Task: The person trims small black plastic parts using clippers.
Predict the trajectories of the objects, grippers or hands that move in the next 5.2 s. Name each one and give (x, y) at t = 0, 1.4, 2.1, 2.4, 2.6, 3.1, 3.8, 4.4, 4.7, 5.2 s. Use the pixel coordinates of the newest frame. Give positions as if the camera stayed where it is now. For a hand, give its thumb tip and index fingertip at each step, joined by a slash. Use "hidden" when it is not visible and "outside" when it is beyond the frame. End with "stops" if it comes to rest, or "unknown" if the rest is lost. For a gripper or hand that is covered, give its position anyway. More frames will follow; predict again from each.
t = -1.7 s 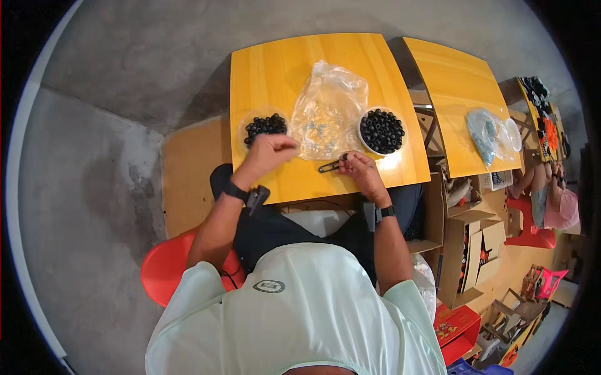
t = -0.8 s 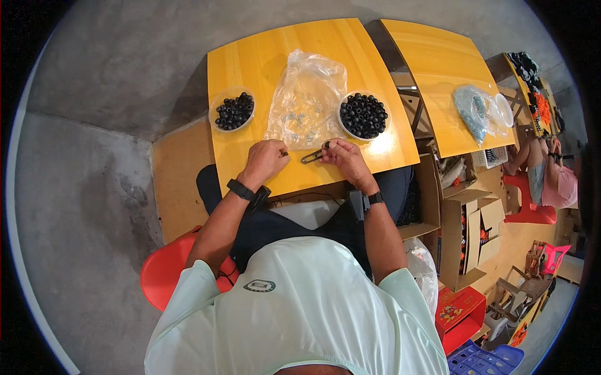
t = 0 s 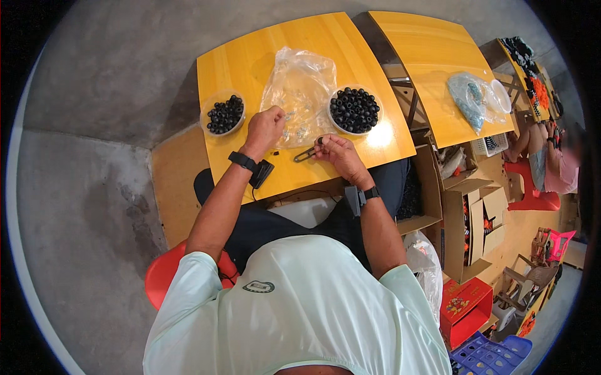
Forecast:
round black plastic bead: (320, 141) (306, 156) (299, 167) (298, 166) (298, 165) (298, 176) (310, 170) (306, 170) (300, 171) (301, 172)
small black plastic plunger: (276, 153) (276, 153) (276, 153) (276, 153) (276, 153) (276, 153) (279, 152) (295, 162) (294, 167) (295, 169)
left hand: (284, 120)/(283, 117) (289, 160)/(291, 157) (293, 173)/(293, 168) (293, 173)/(295, 167) (293, 174)/(296, 161) (295, 183)/(298, 173) (281, 156)/(278, 152) (291, 166)/(294, 163) (289, 168)/(293, 165) (292, 171)/(293, 168)
right hand: (324, 139)/(318, 143) (311, 156)/(300, 157) (303, 162)/(291, 165) (303, 162)/(293, 167) (305, 161)/(294, 166) (306, 174)/(297, 176) (315, 168)/(305, 171) (313, 168)/(302, 172) (308, 170)/(298, 173) (308, 169)/(298, 174)

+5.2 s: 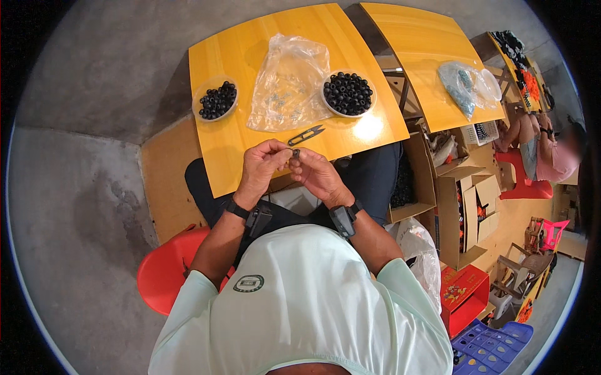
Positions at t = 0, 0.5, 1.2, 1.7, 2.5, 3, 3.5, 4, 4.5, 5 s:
round black plastic bead: (296, 154) (295, 154) (293, 158) (294, 159) (295, 161) (299, 159) (299, 158) (294, 159) (293, 156) (312, 150)
left hand: (288, 153)/(288, 150) (292, 156)/(287, 153) (292, 165)/(290, 158) (289, 164)/(286, 161) (294, 168)/(295, 158) (296, 167)/(300, 157) (298, 164)/(305, 155) (296, 166)/(296, 160) (292, 165)/(299, 156) (297, 148)/(293, 154)
right hand: (303, 151)/(293, 157) (300, 153)/(292, 157) (300, 157)/(290, 157) (294, 158)/(287, 164) (302, 159)/(296, 169) (306, 157)/(298, 166) (305, 155)/(293, 163) (301, 156)/(292, 166) (299, 153)/(293, 164) (291, 154)/(288, 163)

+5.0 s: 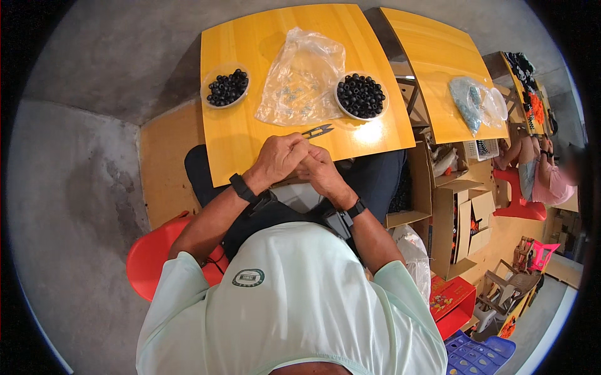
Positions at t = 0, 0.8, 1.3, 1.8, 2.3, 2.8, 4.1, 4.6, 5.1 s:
round black plastic bead: (321, 148) (353, 143) hidden hidden hidden hidden hidden hidden hidden
left hand: (306, 144)/(301, 150) (285, 137)/(279, 144) (285, 141)/(281, 144) (269, 121)/(268, 123) (232, 79)/(227, 74) (236, 79)/(236, 74) (227, 69)/(229, 72) (278, 130)/(277, 124) (225, 88)/(230, 81)
right hand: (299, 150)/(295, 159) (364, 142)/(347, 142) (428, 174)/(424, 169) (427, 189)/(425, 189) (426, 188)/(423, 186) (429, 181)/(426, 176) (352, 136)/(342, 133) (288, 120)/(272, 123) (289, 141)/(283, 136)

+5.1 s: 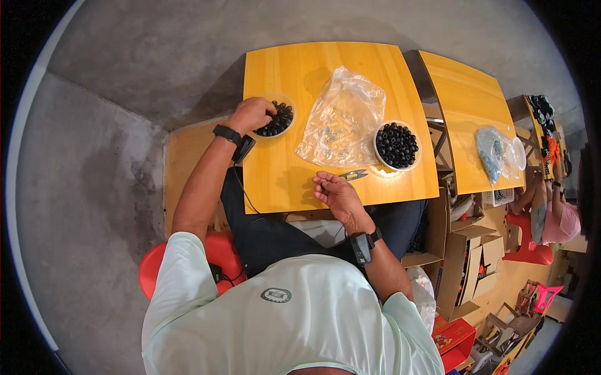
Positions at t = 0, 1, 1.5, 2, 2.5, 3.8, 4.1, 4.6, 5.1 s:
clear plastic bowl: (275, 117) (275, 117) (275, 117) (278, 115) (283, 102) (288, 102) (288, 98) (295, 92) (298, 88)
left hand: (266, 117)/(272, 111) (269, 120)/(267, 114) (271, 113)/(269, 106) (256, 106)/(252, 113) (263, 94)/(260, 95) (273, 96)/(275, 84) (274, 95)/(276, 83) (277, 93)/(281, 80) (278, 90)/(286, 77)
right hand: (324, 180)/(318, 174) (332, 185)/(325, 179) (335, 183)/(327, 180) (322, 169)/(314, 168) (302, 135)/(310, 123) (297, 126)/(306, 115) (292, 155)/(298, 143) (298, 168)/(298, 163) (294, 159)/(296, 156)

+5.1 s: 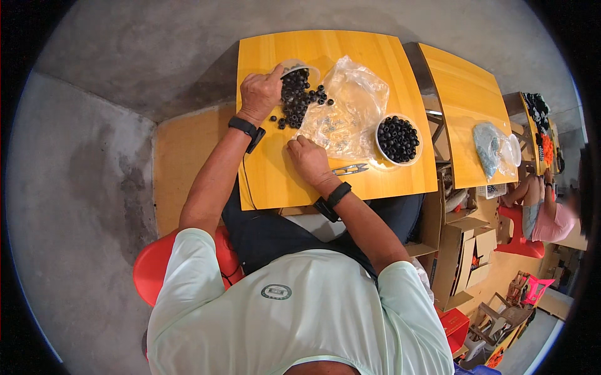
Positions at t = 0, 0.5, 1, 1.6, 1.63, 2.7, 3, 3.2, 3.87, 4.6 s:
clear plastic bowl: (298, 78) (295, 77) (286, 72) (289, 73) (289, 73) (294, 76) (293, 83) (287, 77) (270, 64) (270, 64)
left hand: (274, 79)/(282, 66) (270, 73)/(275, 62) (262, 69)/(261, 60) (264, 73)/(269, 60) (264, 73)/(269, 60) (266, 79)/(274, 64) (264, 87)/(272, 72) (257, 78)/(260, 65) (236, 112)/(235, 104) (254, 130)/(251, 114)
right hand: (291, 151)/(293, 148) (291, 148)/(293, 146) (290, 148)/(294, 146) (290, 148)/(294, 146) (290, 147)/(293, 146) (290, 148)/(294, 147) (291, 145)/(295, 144) (292, 143)/(295, 142) (292, 144)/(295, 142) (311, 149)/(306, 138)

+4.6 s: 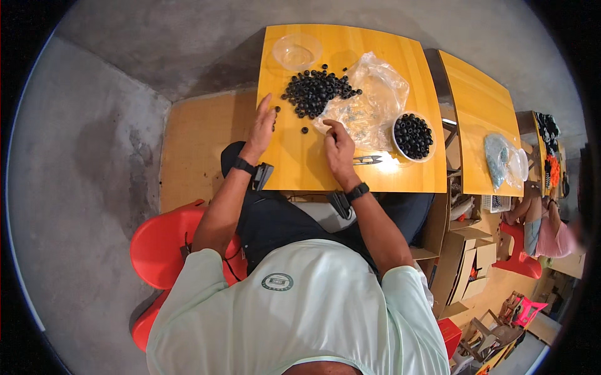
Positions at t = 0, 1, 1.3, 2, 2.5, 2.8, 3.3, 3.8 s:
round black plastic bead: hidden hidden (325, 161) (354, 164) (363, 163) (372, 161) (378, 160) (377, 159)
left hand: (275, 112)/(272, 97) (331, 167)/(336, 159) (325, 164)/(330, 155) (288, 104)/(289, 100) (330, 147)/(327, 143) (338, 152)/(336, 149) (359, 117)/(359, 113) (356, 111)/(355, 110)
right hand: (328, 137)/(324, 126) (333, 162)/(325, 151) (332, 161)/(324, 159) (360, 164)/(353, 164) (367, 165)/(361, 165) (377, 163)/(370, 163) (383, 162)/(378, 162) (382, 161)/(376, 160)

